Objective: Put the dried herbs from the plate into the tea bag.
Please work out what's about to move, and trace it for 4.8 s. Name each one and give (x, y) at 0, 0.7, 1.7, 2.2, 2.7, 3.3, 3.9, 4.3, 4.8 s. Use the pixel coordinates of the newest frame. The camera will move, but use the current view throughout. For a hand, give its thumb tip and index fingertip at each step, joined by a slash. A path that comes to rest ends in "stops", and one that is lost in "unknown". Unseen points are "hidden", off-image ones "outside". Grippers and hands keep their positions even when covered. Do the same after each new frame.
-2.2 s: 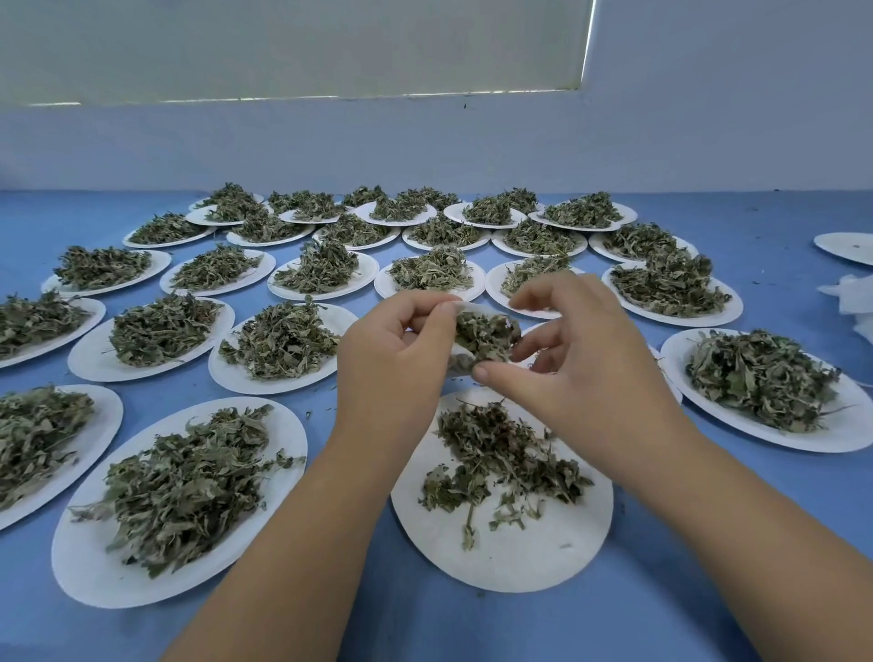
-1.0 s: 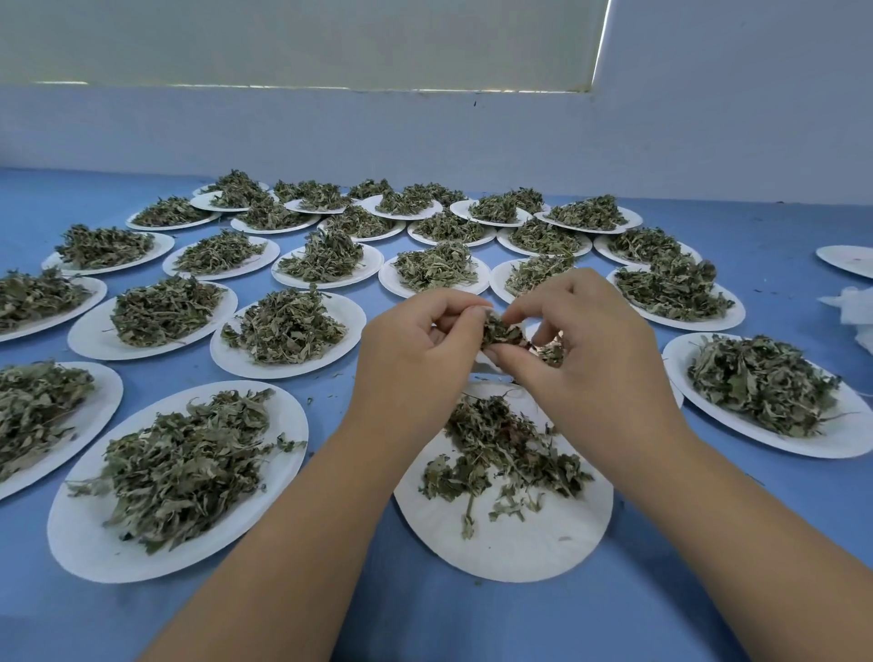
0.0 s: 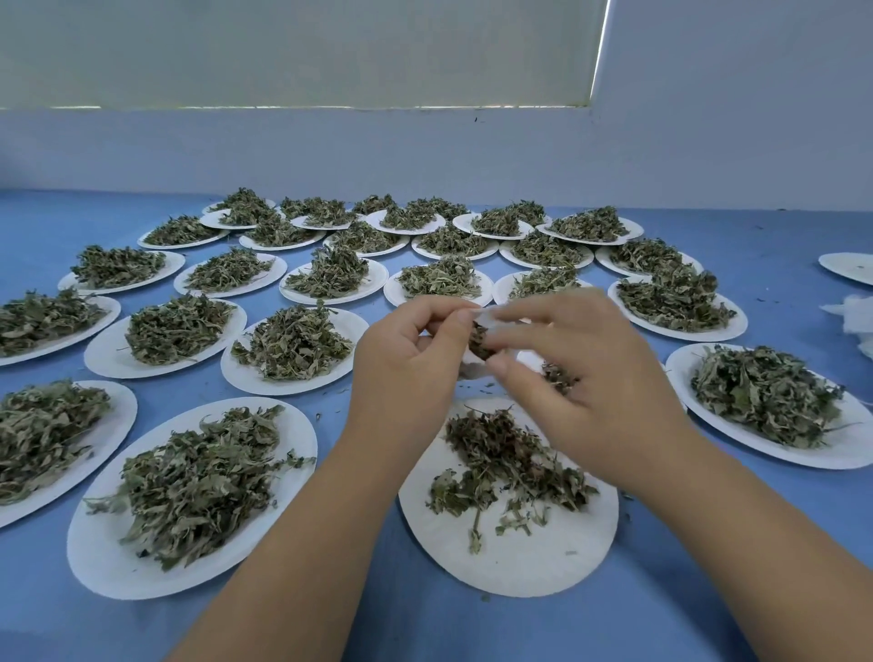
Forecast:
white tea bag: (473, 352) (495, 349) (473, 343) (474, 344) (464, 334) (467, 336) (480, 348) (495, 360) (518, 376)
bunch of dried green herbs: (505, 465) (505, 465) (505, 465) (505, 465) (490, 477) (491, 478) (499, 462) (543, 369) (549, 379)
left hand: (464, 311)/(483, 311) (485, 328)/(512, 332) (439, 299)/(461, 306) (440, 298)/(461, 306) (426, 289)/(448, 291) (431, 293)/(454, 297) (451, 307)/(464, 305) (480, 322)/(495, 323) (507, 344)/(524, 347)
right hand: (491, 353)/(480, 340) (473, 342)/(487, 347) (554, 460)/(492, 384) (552, 484)/(440, 417) (516, 464)/(450, 462) (473, 519)/(435, 450) (483, 473)/(461, 454) (524, 376)/(514, 370) (516, 379)/(527, 392)

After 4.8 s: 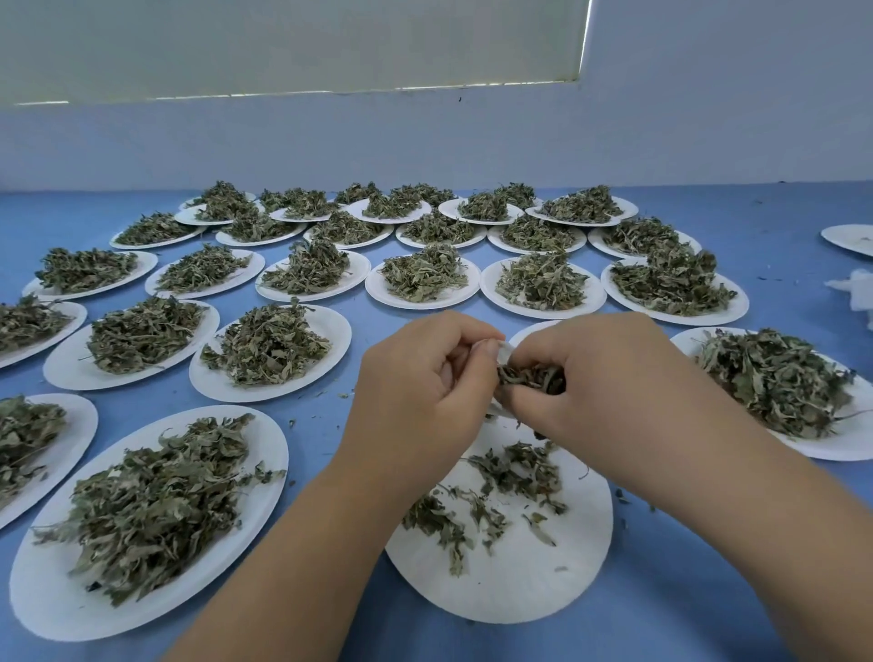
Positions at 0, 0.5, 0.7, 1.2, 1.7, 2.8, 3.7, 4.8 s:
white tea bag: (501, 375) (506, 374) (499, 374) (493, 373) (489, 370) (487, 370) (489, 375) (472, 364)
bunch of dried green herbs: (532, 378) (531, 381) (526, 375) (522, 375) (523, 367) (502, 374) (505, 389) (487, 491)
left hand: (487, 340)/(506, 343) (490, 344)/(510, 345) (485, 340)/(509, 342) (481, 335)/(505, 337) (478, 332)/(500, 335) (473, 332)/(494, 335) (475, 330)/(495, 334) (458, 315)/(478, 320)
right hand: (498, 378)/(511, 391) (491, 371)/(530, 395) (478, 382)/(505, 370) (459, 414)/(462, 363) (470, 407)/(475, 362) (473, 383)/(494, 354) (476, 354)/(496, 362) (481, 366)/(487, 367)

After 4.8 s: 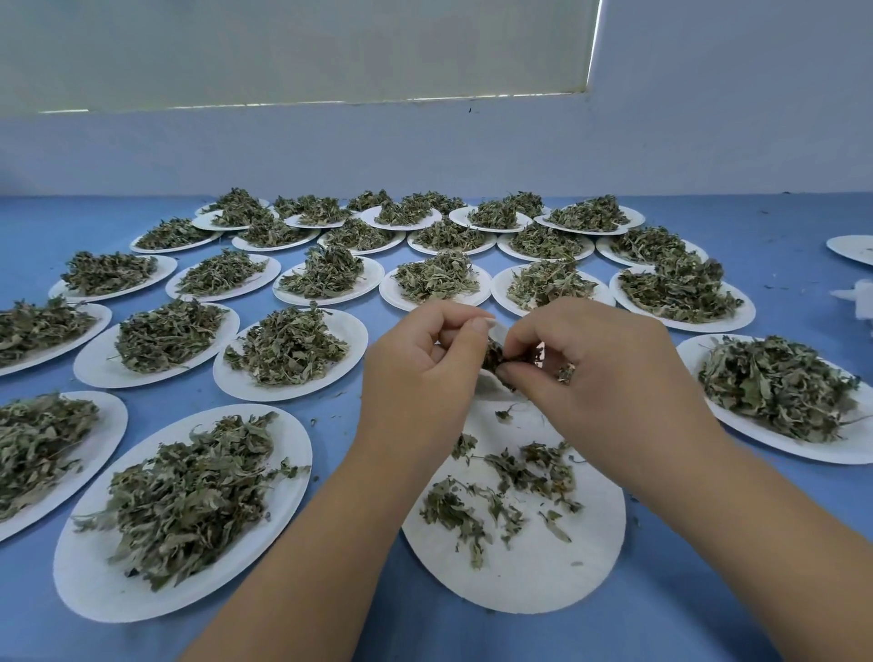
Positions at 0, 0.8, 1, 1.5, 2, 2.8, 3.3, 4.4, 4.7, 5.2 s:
white tea bag: (491, 366) (488, 358) (485, 359) (478, 359) (482, 362) (482, 345) (486, 347) (481, 343) stops
bunch of dried green herbs: (505, 489) (505, 489) (505, 489) (505, 489) (505, 489) (505, 489) (505, 489) (476, 506) (470, 518) (486, 508)
left hand: (477, 319)/(497, 324) (467, 311)/(486, 317) (466, 311)/(489, 316) (469, 318)/(493, 314) (471, 319)/(495, 322) (444, 300)/(469, 308) (450, 301)/(474, 309) (440, 299)/(463, 305) (432, 295)/(455, 300) (433, 297)/(456, 302)
right hand: (499, 368)/(505, 369) (496, 352)/(505, 313) (480, 340)/(489, 298) (466, 329)/(475, 334) (463, 330)/(459, 336) (548, 458)/(502, 419) (565, 443)/(522, 422) (480, 500)/(457, 441) (442, 570)/(401, 460) (445, 556)/(413, 514)

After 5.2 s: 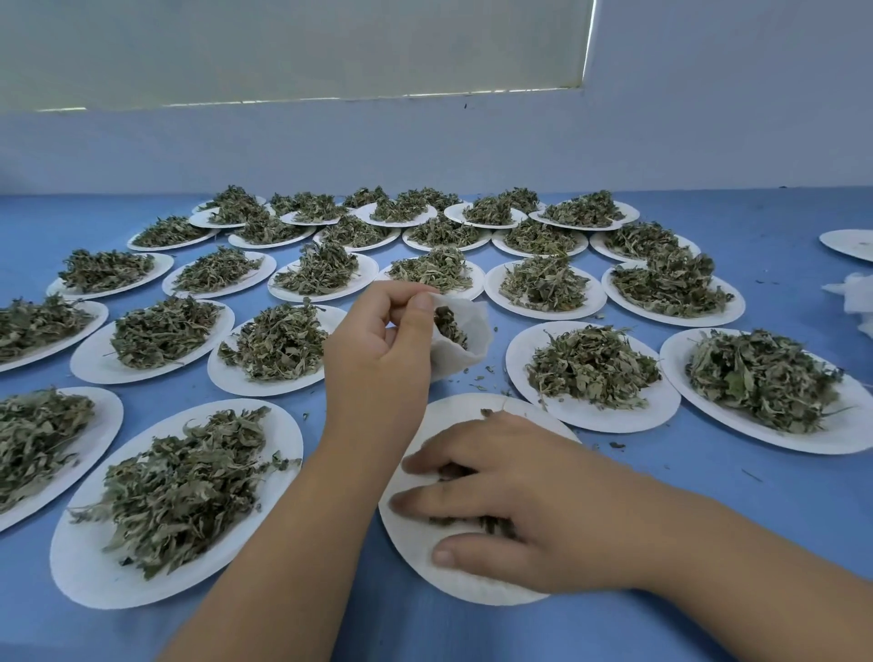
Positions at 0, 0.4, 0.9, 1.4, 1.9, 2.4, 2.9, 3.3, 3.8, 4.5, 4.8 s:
white tea bag: (461, 336) (459, 336) (442, 328) (457, 341) (458, 340) (465, 343) (465, 344) (467, 346) (452, 349) (466, 348) (461, 353)
bunch of dried green herbs: (471, 498) (475, 497) (506, 487) (494, 495) (483, 492) (470, 493) (461, 489) (507, 384) (466, 334) (506, 320) (477, 345)
left hand: (420, 292)/(441, 297) (421, 296)/(443, 304) (405, 289)/(427, 297) (419, 306)/(442, 311) (419, 307)/(441, 312) (428, 308)/(450, 315) (428, 309)/(448, 315) (432, 310)/(451, 317) (432, 309)/(453, 315) (439, 312)/(459, 310) (447, 313)/(467, 314)
right hand: (430, 544)/(400, 505) (435, 543)/(411, 517) (489, 544)/(445, 422) (478, 536)/(432, 460) (506, 483)/(465, 459) (433, 531)/(417, 455) (448, 488)/(424, 486) (468, 399)/(455, 398) (456, 338)/(464, 352) (470, 324)/(466, 338) (464, 331)/(463, 354)

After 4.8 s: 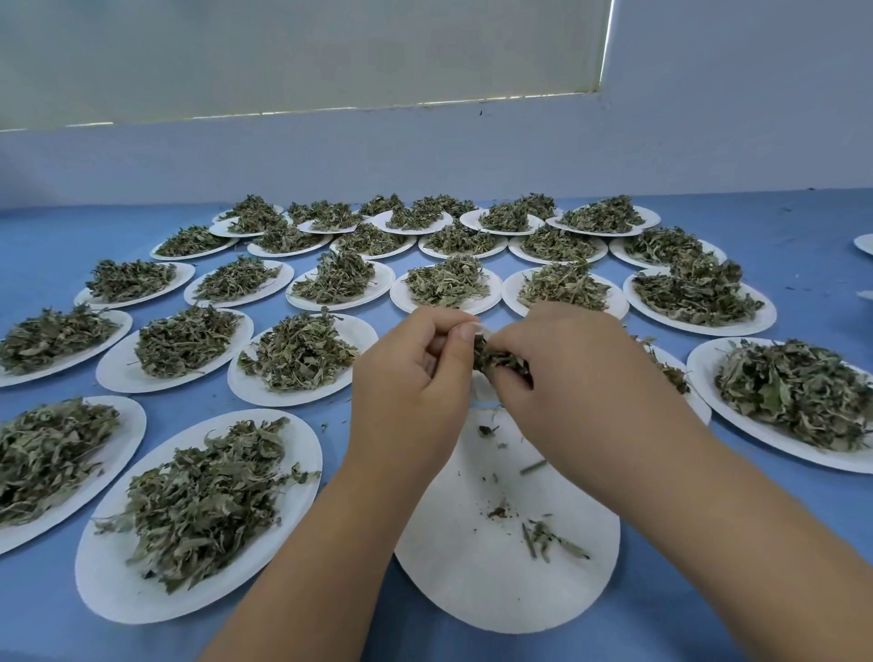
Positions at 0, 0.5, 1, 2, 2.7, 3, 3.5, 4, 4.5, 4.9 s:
bunch of dried green herbs: (499, 358) (502, 366) (500, 381) (487, 356) (489, 361) (483, 357) (487, 360) stops
right hand: (486, 344)/(485, 366) (478, 377)/(480, 353) (483, 362)/(482, 355) (501, 378)/(505, 388) (487, 349)/(528, 353) (541, 443)/(540, 426) (546, 487)/(525, 499) (534, 545)/(493, 473) (499, 556)/(493, 496) (512, 496)/(489, 506)

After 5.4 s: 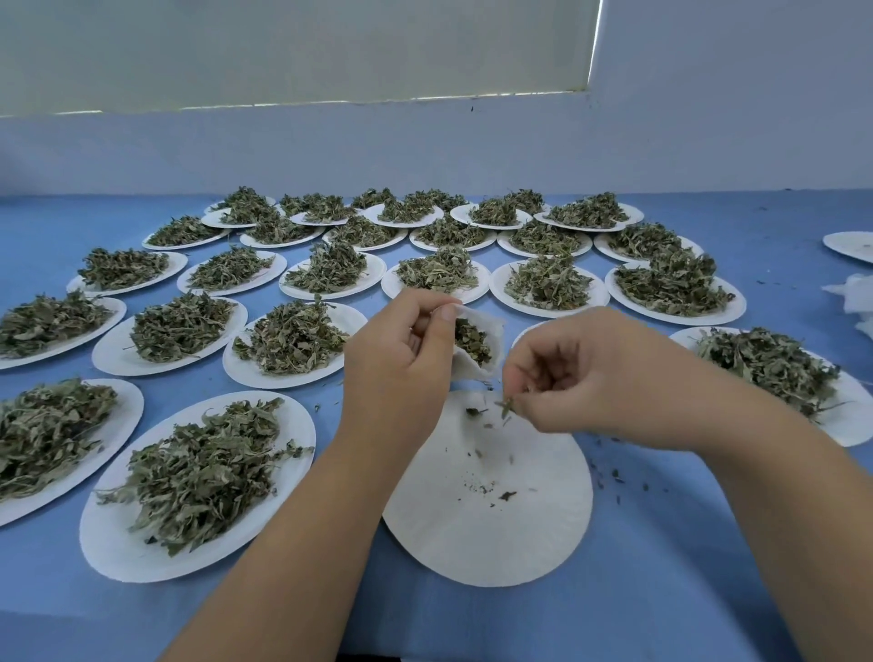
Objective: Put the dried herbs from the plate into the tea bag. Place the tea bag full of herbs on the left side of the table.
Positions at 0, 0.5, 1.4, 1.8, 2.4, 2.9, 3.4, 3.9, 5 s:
white tea bag: (476, 344) (464, 330) (498, 352) (503, 356) (495, 360) (475, 355) (360, 250) outside outside
left hand: (441, 309)/(460, 310) (449, 309)/(468, 309) (481, 330)/(507, 334) (488, 336)/(514, 337) (475, 320)/(501, 322) (436, 319)/(468, 309) (318, 344)/(293, 255) outside outside
right hand: (516, 407)/(511, 409) (460, 328)/(461, 322) (473, 345)/(485, 345) (482, 346)/(505, 358) (468, 327)/(473, 341) (446, 373)/(425, 338) (354, 289)/(370, 273) outside outside

